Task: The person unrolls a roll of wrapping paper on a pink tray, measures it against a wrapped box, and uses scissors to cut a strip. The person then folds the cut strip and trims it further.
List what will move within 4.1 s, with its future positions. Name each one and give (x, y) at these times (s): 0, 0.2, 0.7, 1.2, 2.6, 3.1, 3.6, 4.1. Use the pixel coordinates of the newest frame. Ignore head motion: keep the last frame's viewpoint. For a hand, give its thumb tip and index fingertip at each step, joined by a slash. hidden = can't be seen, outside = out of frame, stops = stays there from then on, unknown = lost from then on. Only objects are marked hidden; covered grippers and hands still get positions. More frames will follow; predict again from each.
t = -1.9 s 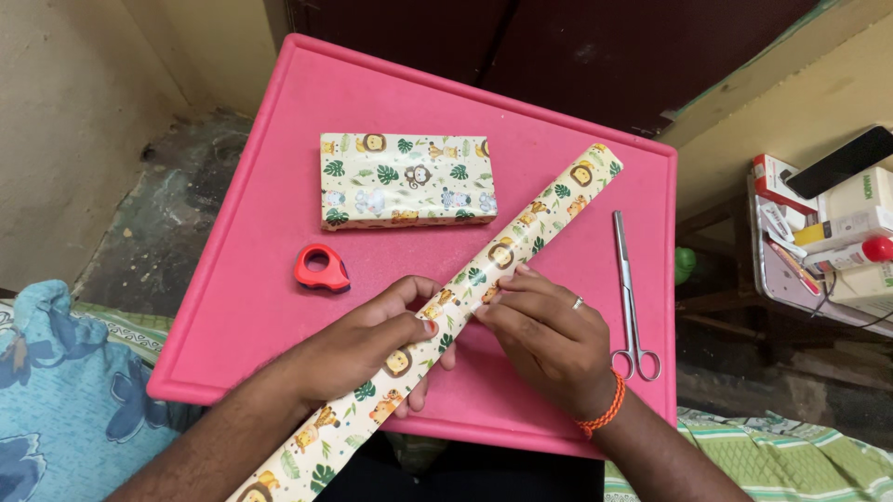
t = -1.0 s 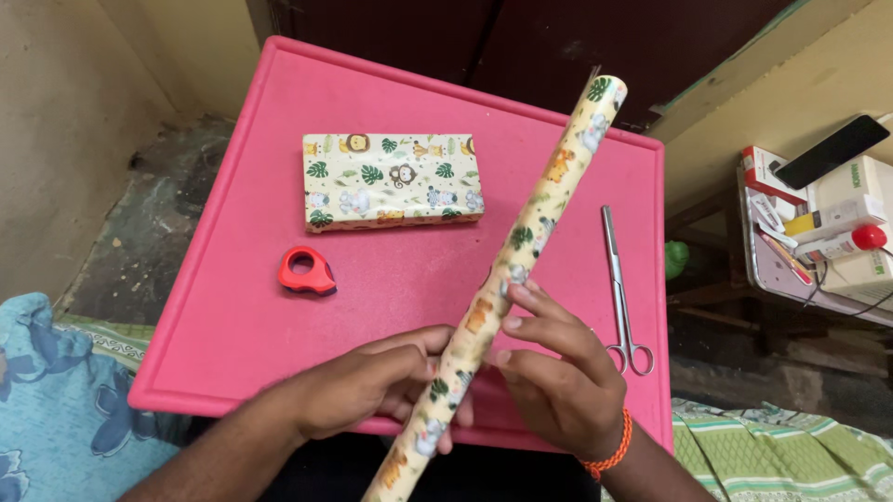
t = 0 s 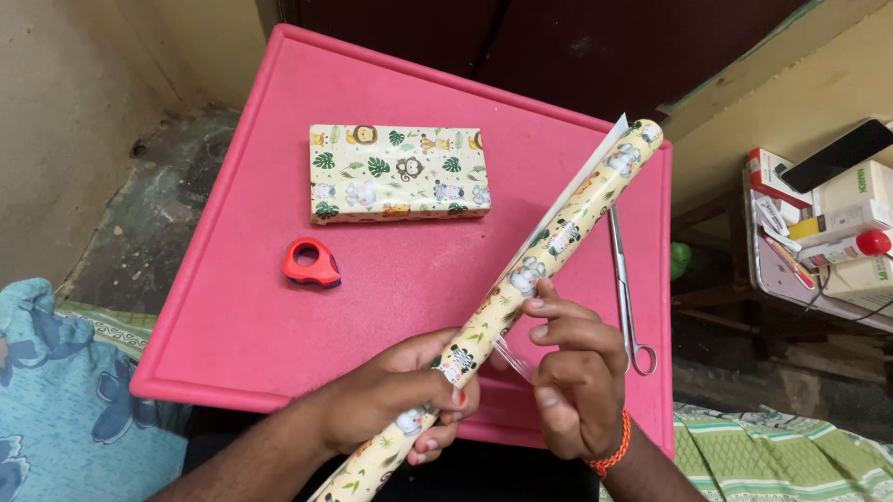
animal-print wrapping paper roll: (488, 326) (441, 309) (440, 286) (447, 291) (473, 301) (481, 312) (490, 313) (490, 322)
strip of clear tape: (513, 361) (541, 397) (500, 333) (503, 288) hidden hidden hidden hidden
left hand: (455, 399)/(492, 364) (429, 358)/(470, 327) (445, 367)/(462, 324) (453, 353)/(467, 320) (446, 345)/(480, 319) (473, 372)/(476, 315) (481, 386)/(476, 313) (467, 383)/(478, 317)
right hand: (547, 374)/(544, 375) (563, 389)/(556, 387) (523, 352)/(510, 332) (510, 323)/(515, 289) (666, 342)/(674, 337) (668, 335)/(676, 332) (648, 341)/(656, 328) (711, 311)/(723, 323)

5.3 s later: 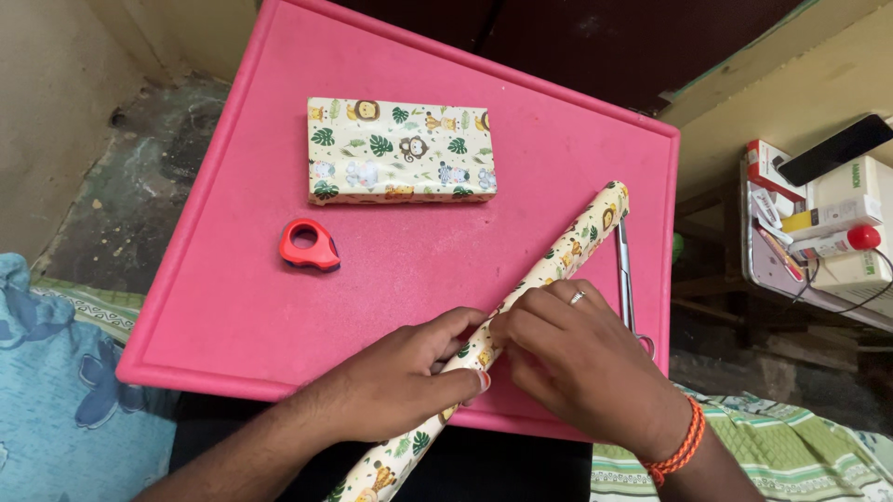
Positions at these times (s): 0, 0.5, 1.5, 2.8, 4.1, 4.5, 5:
left hand: (480, 382)/(493, 343) (476, 379)/(496, 339) (475, 376)/(496, 342) (467, 362)/(499, 334) (468, 373)/(495, 339) (460, 372)/(479, 354) (464, 371)/(492, 334)
right hand: (509, 364)/(499, 338) (500, 365)/(493, 343) (495, 364)/(487, 339) (506, 342)/(484, 318) (535, 354)/(497, 325) (501, 349)/(493, 333) (530, 342)/(494, 317)

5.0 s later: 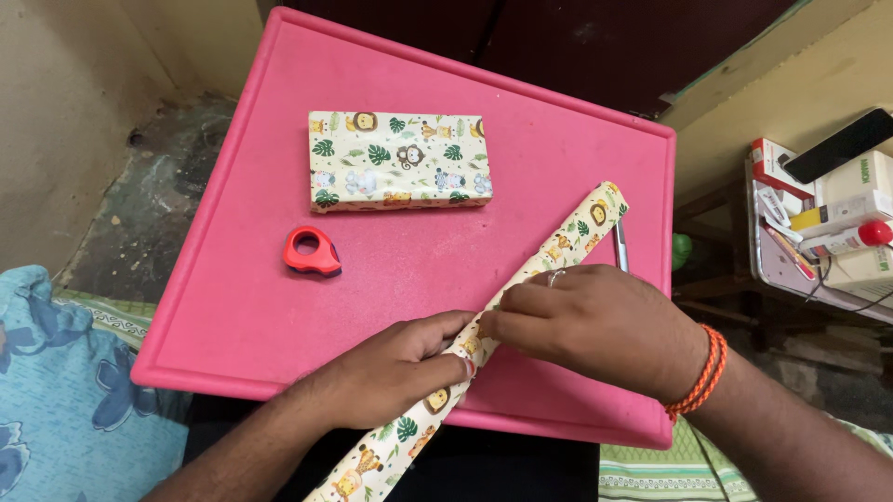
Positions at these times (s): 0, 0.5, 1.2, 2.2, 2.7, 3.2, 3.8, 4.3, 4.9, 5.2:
animal-print wrapping paper roll: (466, 349) (463, 351) (463, 334) (449, 326) (447, 327) (460, 320) (463, 319) (466, 314) (473, 306) (462, 304)
left hand: (467, 370)/(495, 335) (465, 370)/(490, 351) (464, 354)/(490, 321) (439, 336)/(486, 311) (424, 332)/(481, 313) (453, 349)/(487, 312) (453, 352)/(485, 308) (451, 351)/(484, 307) (427, 345)/(477, 298) (440, 350)/(478, 300)
right hand: (531, 341)/(495, 317) (507, 343)/(502, 332) (505, 344)/(508, 321) (503, 333)/(501, 321) (497, 341)/(507, 317) (486, 330)/(484, 311) (528, 326)/(536, 316) (695, 300)/(710, 299) (613, 328)/(608, 322) (614, 333)/(608, 326)

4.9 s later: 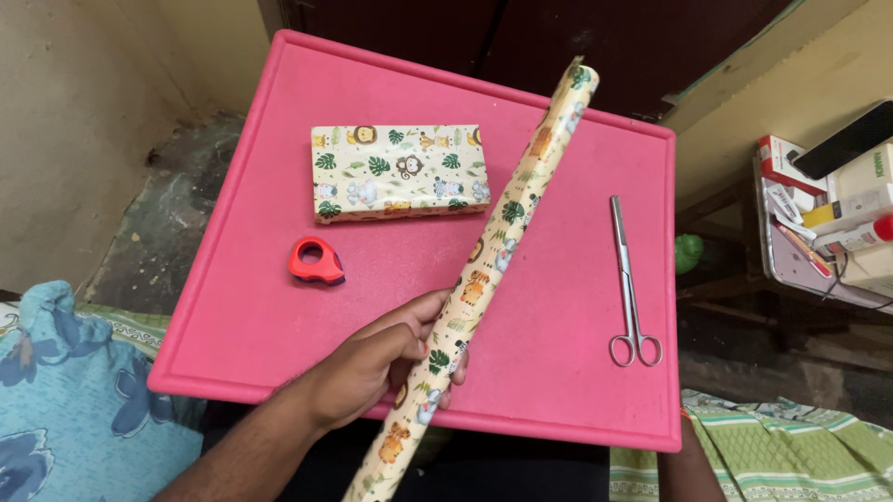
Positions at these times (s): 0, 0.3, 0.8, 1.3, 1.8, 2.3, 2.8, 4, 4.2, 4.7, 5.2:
animal-print wrapping paper roll: (467, 307) (456, 305) (431, 292) (405, 261) (414, 287) (409, 300) stops
left hand: (422, 346)/(472, 299) (433, 350)/(473, 301) (413, 327)/(470, 296) (479, 353)/(471, 265) (441, 376)/(428, 347) (425, 333)/(425, 300) (435, 343)/(428, 305) (426, 334)/(426, 303) stops
right hand: (619, 327)/(614, 322) (620, 332)/(614, 326) (687, 326)/(687, 321) (583, 405)/(589, 317) (496, 349)/(495, 289) (480, 353)/(480, 299) (479, 353)/(472, 295) stops

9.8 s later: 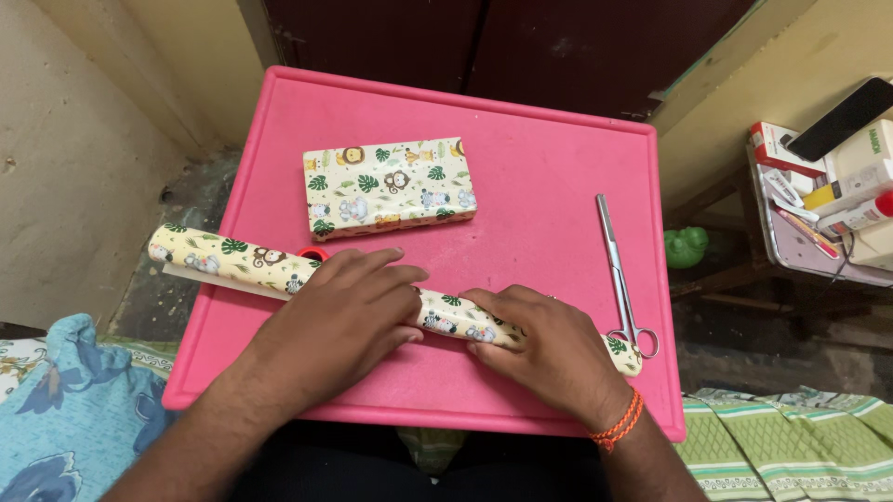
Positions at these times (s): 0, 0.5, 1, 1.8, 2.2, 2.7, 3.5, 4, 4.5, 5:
animal-print wrapping paper roll: (402, 301) (404, 303) (407, 297) (406, 286) (414, 281) (413, 287) (406, 282) (412, 285) (421, 284) (416, 296)
left hand: (414, 336)/(408, 309) (387, 325)/(405, 306) (408, 307)/(403, 304) (425, 297)/(416, 287) (395, 298)/(412, 272) (403, 300)/(403, 294) (393, 325)/(409, 296) (397, 332)/(412, 299) (398, 326)/(412, 293) (412, 320)/(420, 300)
right hand: (474, 351)/(460, 292) (475, 350)/(461, 292) (479, 347)/(466, 294) (482, 340)/(472, 291) (481, 338)/(473, 283) (482, 337)/(469, 286) (479, 337)/(470, 282) (482, 335)/(477, 295) (492, 335)/(483, 317) (480, 339)/(471, 303)

